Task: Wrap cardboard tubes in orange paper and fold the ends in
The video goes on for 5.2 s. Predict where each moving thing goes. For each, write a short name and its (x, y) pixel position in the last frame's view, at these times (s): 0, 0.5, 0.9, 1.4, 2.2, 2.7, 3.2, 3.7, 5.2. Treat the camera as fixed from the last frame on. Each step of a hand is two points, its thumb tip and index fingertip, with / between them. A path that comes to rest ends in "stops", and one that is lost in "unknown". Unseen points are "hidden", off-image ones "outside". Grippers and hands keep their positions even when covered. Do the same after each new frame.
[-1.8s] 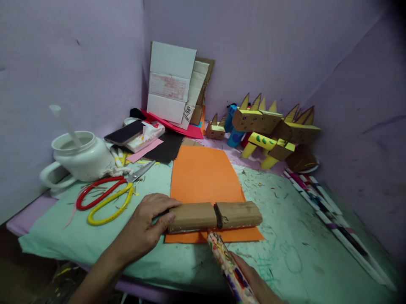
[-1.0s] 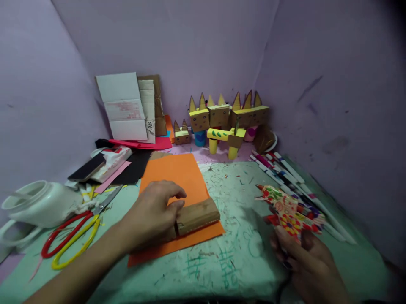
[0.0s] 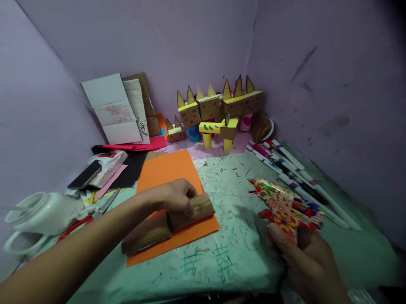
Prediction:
floral hot glue gun: (284, 209) (282, 208) (282, 209) (282, 209) (280, 210) (279, 208) (273, 201) (203, 176) (208, 173)
brown cardboard tube: (191, 212) (196, 212) (199, 217) (199, 219) (200, 219) (198, 216) (201, 224) (203, 236) (197, 222)
left hand: (193, 215)/(196, 209) (197, 220)/(194, 200) (194, 225)/(194, 217) (194, 225)/(192, 218) (200, 224)/(199, 212) (200, 224)/(196, 211) (202, 237)/(201, 216) (199, 246)/(203, 228) (200, 232)/(196, 212)
right hand: (270, 224)/(274, 241) (268, 225)/(271, 244) (268, 225)/(274, 245) (267, 226)/(272, 242) (266, 225)/(276, 247) (267, 225)/(270, 237) (262, 215)/(256, 218) (206, 196)/(205, 182) (210, 191)/(210, 179)

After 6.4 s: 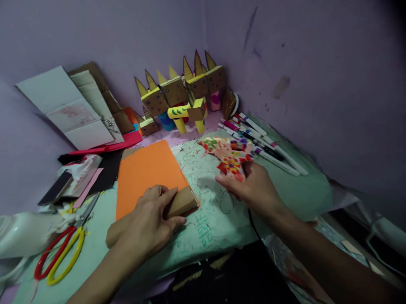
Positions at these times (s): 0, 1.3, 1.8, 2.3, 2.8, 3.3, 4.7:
floral hot glue gun: (228, 155) (214, 152) (184, 160) (184, 161) (212, 148) (217, 155) (217, 155)
brown cardboard tube: (126, 227) (120, 230) hidden hidden hidden (135, 225) (110, 248)
brown cardboard tube: (177, 204) (174, 206) (169, 204) (169, 198) (170, 198) (175, 203) (174, 190)
left hand: (182, 213)/(180, 194) (167, 218)/(172, 200) (166, 215)/(165, 197) (162, 203)/(165, 190) (162, 203)/(164, 187) (158, 216)/(158, 191) (115, 241)/(119, 231)
right hand: (216, 174)/(220, 169) (203, 168)/(208, 167) (181, 176)/(181, 171) (183, 176)/(182, 172) (206, 161)/(217, 163) (186, 206)/(174, 200) (175, 195)/(170, 185)

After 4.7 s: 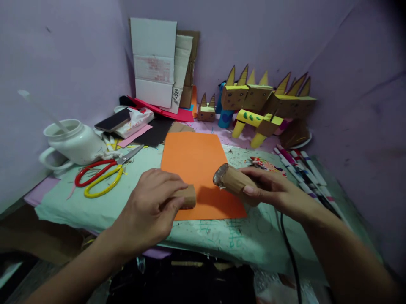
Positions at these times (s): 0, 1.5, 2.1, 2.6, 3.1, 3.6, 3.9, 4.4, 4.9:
brown cardboard tube: (237, 183) (226, 205) (236, 192) (222, 196) (221, 196) (215, 200) (216, 199) stops
left hand: (180, 195)/(188, 190) (176, 201)/(180, 190) (175, 201)/(180, 191) (177, 202)/(179, 191) (177, 207)/(182, 187) (133, 216)/(141, 212) (143, 237)/(151, 232) (142, 234)/(151, 230) (137, 232)/(143, 226)
right hand: (241, 188)/(229, 176) (230, 211)/(218, 194) (240, 200)/(229, 183) (225, 203)/(216, 187) (226, 202)/(216, 189) (205, 205)/(195, 185) (185, 204)/(174, 187) (183, 204)/(173, 190) (234, 182)/(226, 170)

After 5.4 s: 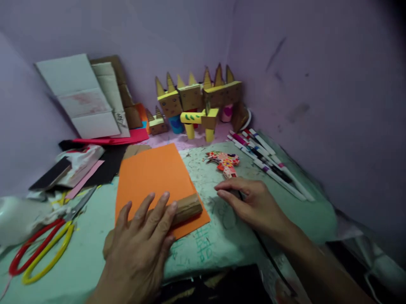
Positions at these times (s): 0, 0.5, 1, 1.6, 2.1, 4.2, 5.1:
brown cardboard tube: (124, 236) (128, 234) (132, 232) (138, 230) (138, 232) hidden (131, 235)
brown cardboard tube: (180, 210) (187, 206) (188, 206) (178, 214) (179, 213) (191, 204) (186, 205)
left hand: (164, 232)/(176, 207) (176, 228)/(189, 200) (179, 229)/(184, 197) (145, 241)/(148, 212) (143, 240)/(149, 214) (185, 217)/(186, 195) (181, 212)/(188, 195)
right hand: (221, 191)/(214, 191) (225, 192)/(220, 194) (205, 208)/(200, 195) (189, 223)/(180, 207) (192, 219)/(182, 207) (213, 219)/(207, 222) (210, 207)/(203, 211)

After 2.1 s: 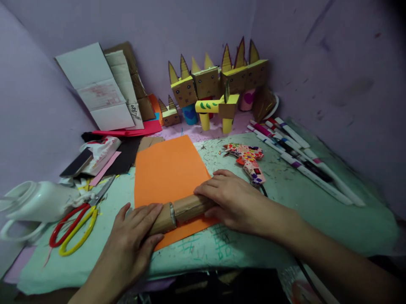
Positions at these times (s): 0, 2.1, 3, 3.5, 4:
brown cardboard tube: (194, 207) (206, 199) (201, 199) stops
left hand: (158, 230)/(164, 206) (200, 212)/(201, 189) (196, 206)/(203, 189) (197, 206)/(203, 188) (198, 212)/(203, 188)
right hand: (208, 214)/(197, 201) (230, 216)/(224, 218) (228, 203)/(220, 207) (217, 199)/(220, 206) (216, 199)/(224, 196)

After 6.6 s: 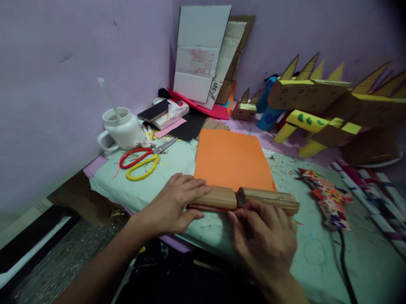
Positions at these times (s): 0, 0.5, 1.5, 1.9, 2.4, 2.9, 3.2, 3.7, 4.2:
brown cardboard tube: (268, 202) (266, 198) (267, 196) (267, 197) (268, 199) (280, 208) (280, 210) (279, 212) (276, 212)
left hand: (201, 212)/(213, 189) (201, 209)/(213, 191) (203, 206)/(213, 192) (199, 206)/(212, 189) (206, 206)/(220, 188) (208, 203)/(222, 188) (211, 204)/(223, 188) (215, 205)/(224, 187) (211, 206)/(220, 186)
right hand: (235, 210)/(236, 215) (236, 207)/(243, 215) (230, 205)/(239, 193) (282, 209)/(284, 194) (273, 210)/(264, 188) (283, 218)/(274, 191) (281, 224)/(282, 197) (276, 228)/(275, 200) (275, 225)/(274, 198)

